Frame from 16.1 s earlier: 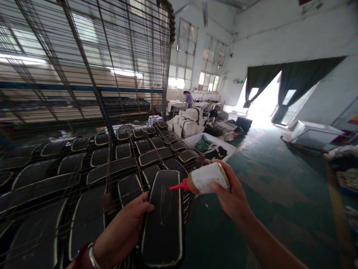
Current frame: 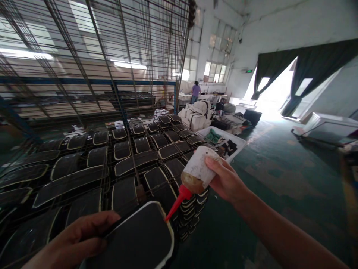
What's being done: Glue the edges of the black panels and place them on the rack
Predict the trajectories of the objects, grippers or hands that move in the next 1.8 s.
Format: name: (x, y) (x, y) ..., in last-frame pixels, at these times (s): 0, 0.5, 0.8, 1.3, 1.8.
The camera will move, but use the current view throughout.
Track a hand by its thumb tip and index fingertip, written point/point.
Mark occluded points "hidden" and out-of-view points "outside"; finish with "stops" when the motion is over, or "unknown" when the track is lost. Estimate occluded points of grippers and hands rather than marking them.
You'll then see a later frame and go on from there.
glue bottle with red nozzle: (198, 171) (203, 167) (201, 165) (196, 176) (192, 191)
long black panel with white edging: hidden hidden hidden (134, 230) (127, 238)
right hand: (207, 158)/(201, 158) (212, 156)/(207, 156) (210, 155)/(207, 155) (204, 165)/(201, 163) (200, 182)/(196, 167)

